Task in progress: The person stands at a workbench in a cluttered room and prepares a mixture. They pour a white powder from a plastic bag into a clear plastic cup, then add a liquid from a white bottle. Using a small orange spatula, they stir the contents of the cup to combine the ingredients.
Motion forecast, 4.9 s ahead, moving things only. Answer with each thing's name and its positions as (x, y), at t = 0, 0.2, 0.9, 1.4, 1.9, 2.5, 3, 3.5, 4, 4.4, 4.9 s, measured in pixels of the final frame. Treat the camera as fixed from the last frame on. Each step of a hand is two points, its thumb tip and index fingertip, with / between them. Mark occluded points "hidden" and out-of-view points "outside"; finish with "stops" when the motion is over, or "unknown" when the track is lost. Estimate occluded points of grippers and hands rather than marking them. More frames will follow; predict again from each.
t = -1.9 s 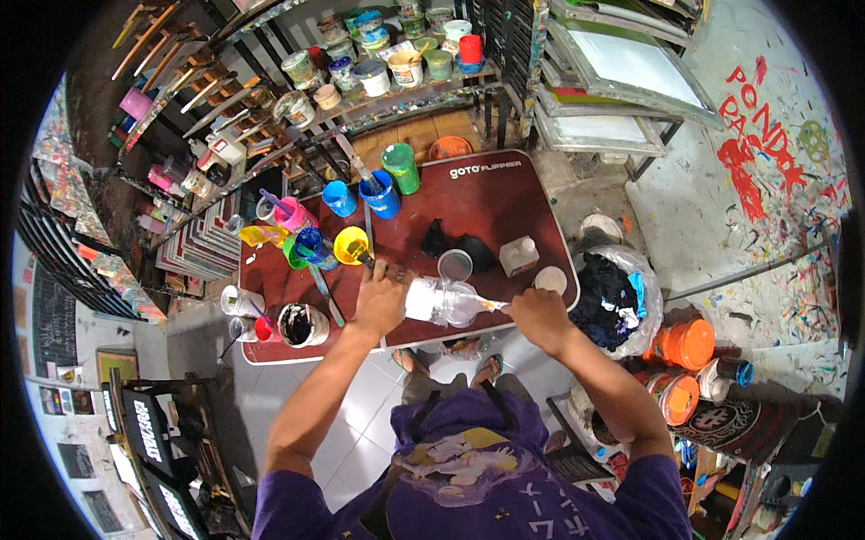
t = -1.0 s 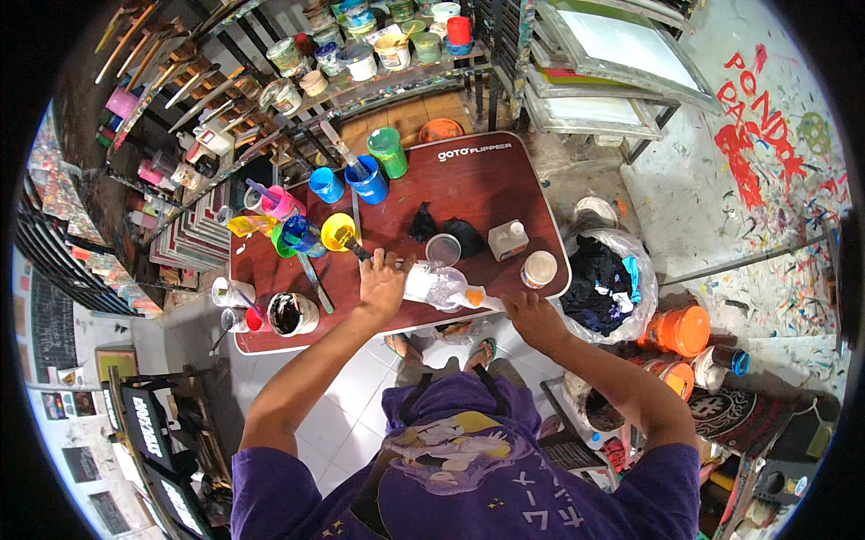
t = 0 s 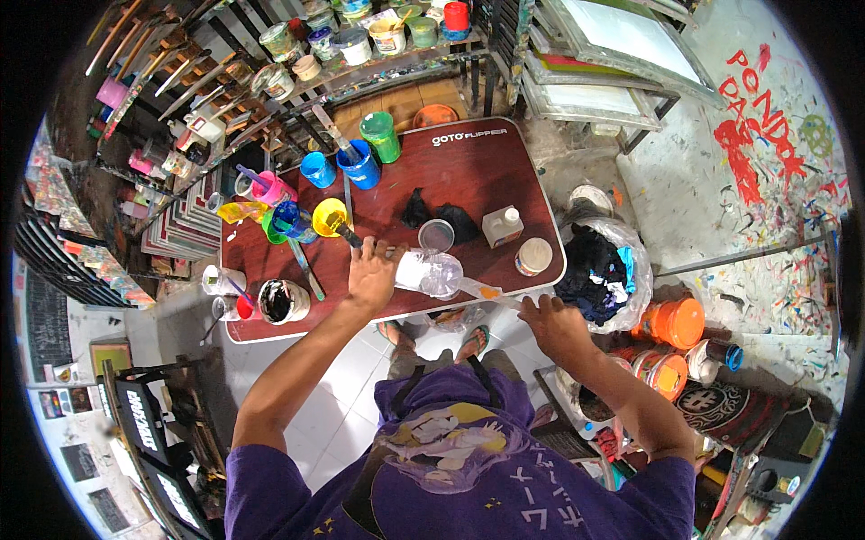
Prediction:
white tub of lilac paint: (408, 271) (408, 270) (417, 270) (412, 266) (391, 271) (340, 299) (350, 290) (333, 282) stops
orange spatula: (491, 293) (484, 293) (492, 304) (498, 294) (482, 286) (470, 279) (441, 275) (448, 274) (444, 268) (446, 253) (446, 253)
translucent white square bottle: (501, 225) (501, 225) (501, 225) (501, 225) (501, 225) (501, 225) (501, 225) (501, 225) (501, 225) (501, 225) (484, 225)
white screw cap: (511, 215) (511, 215) (511, 215) (511, 215) (511, 215) (511, 215) (511, 215) (511, 215) (511, 215) (511, 215) (488, 226)
left hand: (388, 266)/(400, 246) (384, 263)/(399, 243) (390, 264)/(404, 243) (391, 282)/(395, 243) (388, 303)/(373, 254) (380, 322)/(348, 295) (382, 301)/(349, 293) (378, 292)/(337, 286) (447, 343)/(405, 330) (424, 366)/(407, 368) (371, 390)/(352, 396)
right hand: (525, 318)/(534, 303) (512, 319)/(517, 307) (523, 313)/(523, 334) (533, 308)/(531, 324) (514, 301)/(522, 311) (501, 291)/(519, 299) (475, 286)/(493, 286) (480, 289)/(486, 282) (458, 273)/(462, 247) (538, 234)/(523, 195) (493, 249)/(485, 189)

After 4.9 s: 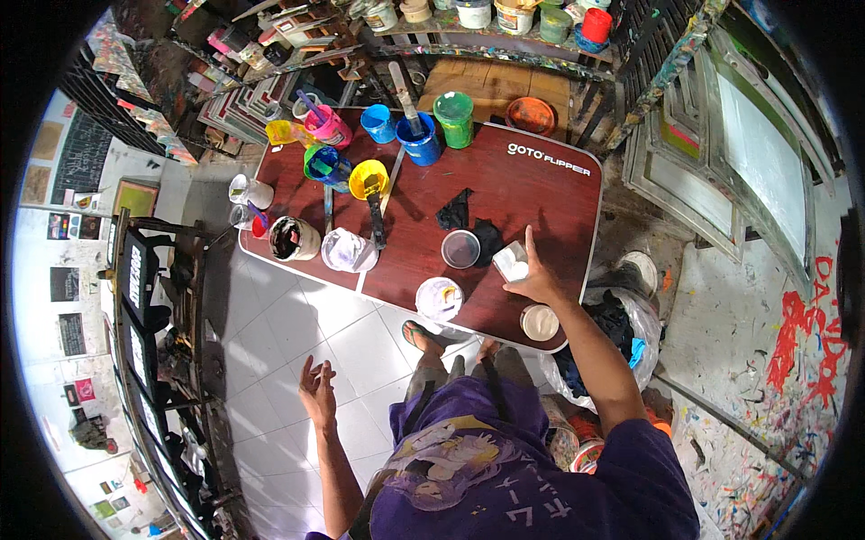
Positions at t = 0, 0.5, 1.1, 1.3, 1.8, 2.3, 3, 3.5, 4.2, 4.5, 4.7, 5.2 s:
translucent white square bottle: (512, 262) (506, 264) (505, 267) (506, 261) (471, 373) (399, 381) (370, 382) (347, 388) (331, 374) (338, 375) (332, 376) (327, 379)
white screw cap: (515, 267) (509, 269) (508, 265) (513, 259) (442, 371) (378, 352) (333, 366) (312, 381) (317, 362) (257, 351) (262, 356) hidden
small translucent bottle plug: hidden hidden hidden hidden hidden hidden hidden hidden hidden (326, 360) (321, 363) (307, 368)
left hand: (327, 363)/(312, 356) (343, 364)/(319, 347) (340, 393)/(307, 379) (365, 364)/(349, 351) (436, 389)/(439, 359) (386, 365)/(375, 336) (333, 381)/(333, 350) (314, 390)/(328, 366) (242, 331)/(265, 337) (277, 355)/(289, 359) (287, 370)/(292, 359) (298, 367)/(295, 353)
right hand: (509, 288)/(534, 226) (532, 262)/(498, 228) (521, 274)/(491, 239) (519, 279)/(514, 216) (461, 403)/(509, 312) (381, 395)/(435, 344) (358, 386)/(421, 366) (336, 387)/(390, 375) (326, 380)/(376, 380) (334, 382)/(381, 375) (330, 383)/(369, 380) (324, 387)/(358, 373)

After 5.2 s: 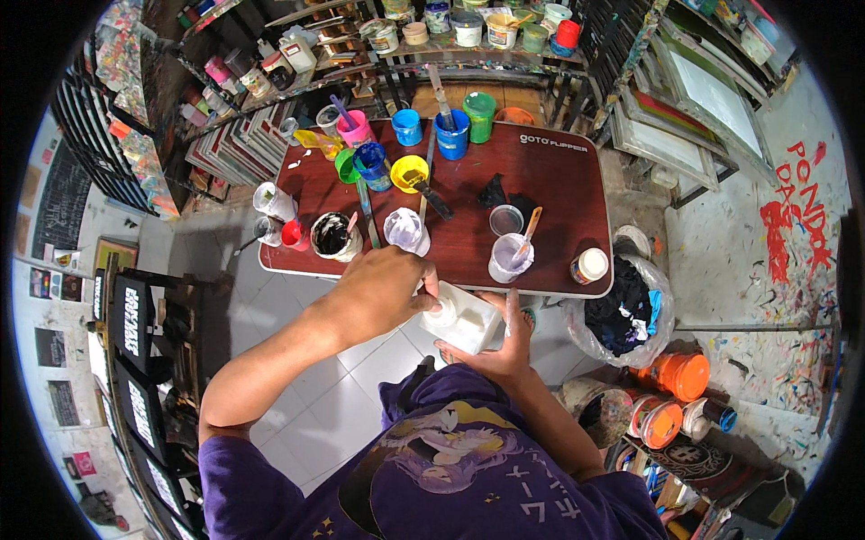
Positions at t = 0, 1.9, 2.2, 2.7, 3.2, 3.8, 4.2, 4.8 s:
translucent white square bottle: (461, 319) (476, 326) (481, 316) (474, 315) (472, 318) (476, 317) (472, 323) (486, 325)
white screw cap: hidden hidden (420, 317) hidden hidden hidden hidden (385, 300)
small translucent bottle plug: (438, 310) hidden (455, 305) hidden hidden hidden hidden (418, 300)
left hand: (435, 305)/(426, 291) (434, 309)/(458, 301) (439, 318)/(444, 304) (419, 323)/(426, 309) (416, 321)/(427, 305) (431, 324)/(435, 307) (427, 324)/(430, 311) (407, 297)/(408, 301)
right hand: (441, 346)/(509, 285) (453, 347)/(516, 289) (455, 343)/(528, 280) (451, 342)/(516, 279) (450, 342)/(512, 280) (453, 337)/(512, 291) (448, 343)/(510, 292) (463, 353)/(546, 295)

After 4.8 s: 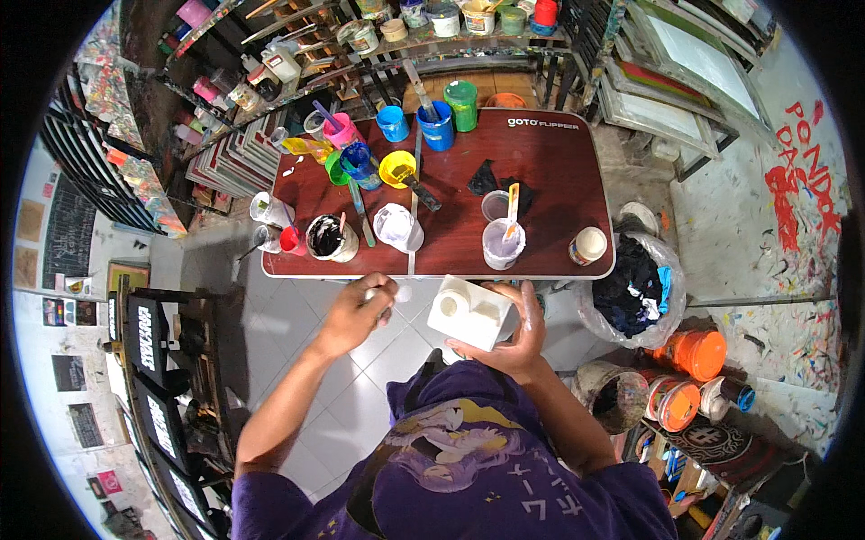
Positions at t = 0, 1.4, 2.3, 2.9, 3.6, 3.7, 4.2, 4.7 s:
translucent white square bottle: (468, 313) (554, 289) (563, 267) (564, 263) stops
white screw cap: (370, 296) hidden (506, 248) (517, 252) stops
small translucent bottle plug: (403, 293) (447, 252) stops
left hand: (391, 291)/(394, 295) (477, 323)/(479, 316) (513, 266)/(502, 238) (518, 270)/(513, 240) stops
right hand: (450, 344)/(525, 279) (534, 322)/(613, 254) (548, 302)/(612, 233) (549, 293)/(594, 221) (553, 291)/(580, 212) stops

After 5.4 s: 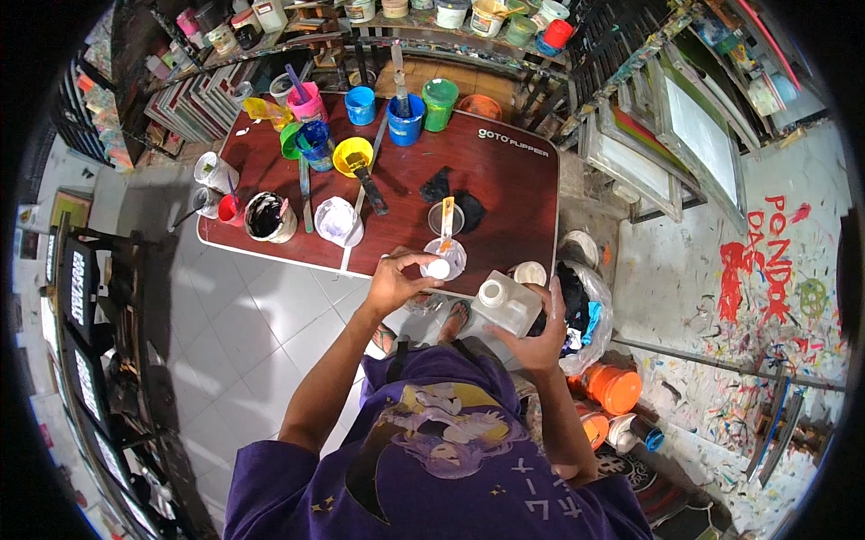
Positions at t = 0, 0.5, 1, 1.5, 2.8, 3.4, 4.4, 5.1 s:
translucent white square bottle: (507, 304) (521, 306) (523, 305) (516, 303) (498, 296) (496, 293) (498, 291) (527, 300)
white screw cap: (438, 269) (437, 263) (444, 258) (438, 257) (454, 278) (454, 275) (450, 266) (441, 262)
left hand: (438, 286)/(435, 259) (433, 272)/(441, 255) (438, 268)/(450, 256) (439, 270)/(435, 251) (452, 293)/(452, 270) (452, 292)/(451, 268) (449, 283)/(444, 256) (437, 270)/(446, 258)
right hand: (488, 330)/(555, 275) (498, 333)/(569, 284) (496, 333)/(569, 286) (491, 329)/(561, 278) (481, 319)/(523, 251) (483, 315)/(520, 249) (481, 314)/(541, 252) (501, 326)/(569, 272)

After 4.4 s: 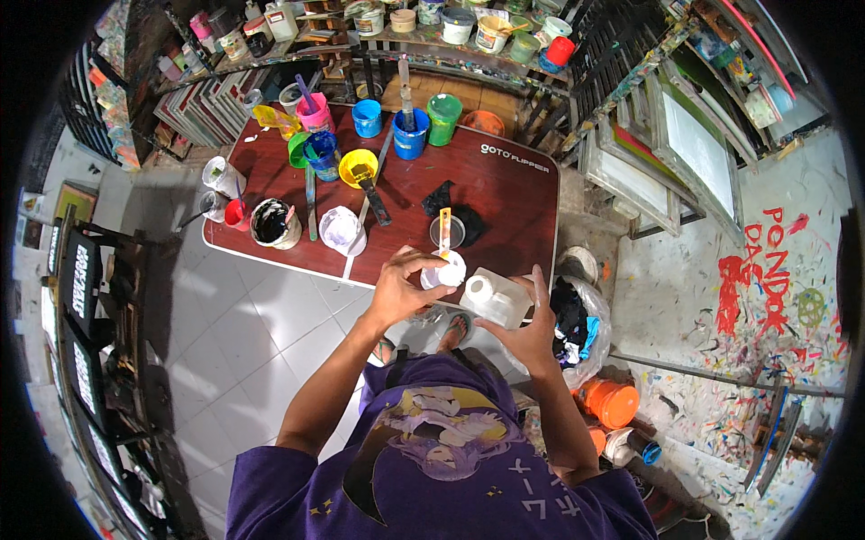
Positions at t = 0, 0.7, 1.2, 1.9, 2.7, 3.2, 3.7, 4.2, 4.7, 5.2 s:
translucent white square bottle: (495, 298) (522, 308) (522, 306) (528, 282) (513, 226) stops
white screw cap: (450, 275) (441, 273) (431, 268) (417, 261) (370, 284) (371, 280) (402, 306) (472, 278) (483, 268) (490, 291)
small translucent bottle plug: hidden hidden hidden (388, 268) (388, 268) (383, 270) (430, 283) (507, 259) (534, 222) (508, 226)
left hand: (449, 292)/(444, 266) (438, 281)/(446, 269) (437, 275)/(449, 268) (421, 272)/(408, 259) (386, 282)/(367, 276) (385, 282)/(371, 274) (422, 299)/(406, 297) (497, 281)/(479, 270) (492, 270)/(487, 262) (501, 293)/(494, 287)
right hand: (479, 323)/(538, 263) (498, 335)/(566, 283) (497, 332)/(563, 283) (507, 304)/(563, 259) (513, 245)/(529, 206) (506, 257)/(527, 212) (489, 302)/(497, 263) (508, 282)/(511, 265) (524, 239)/(529, 225) (503, 237)/(507, 228)

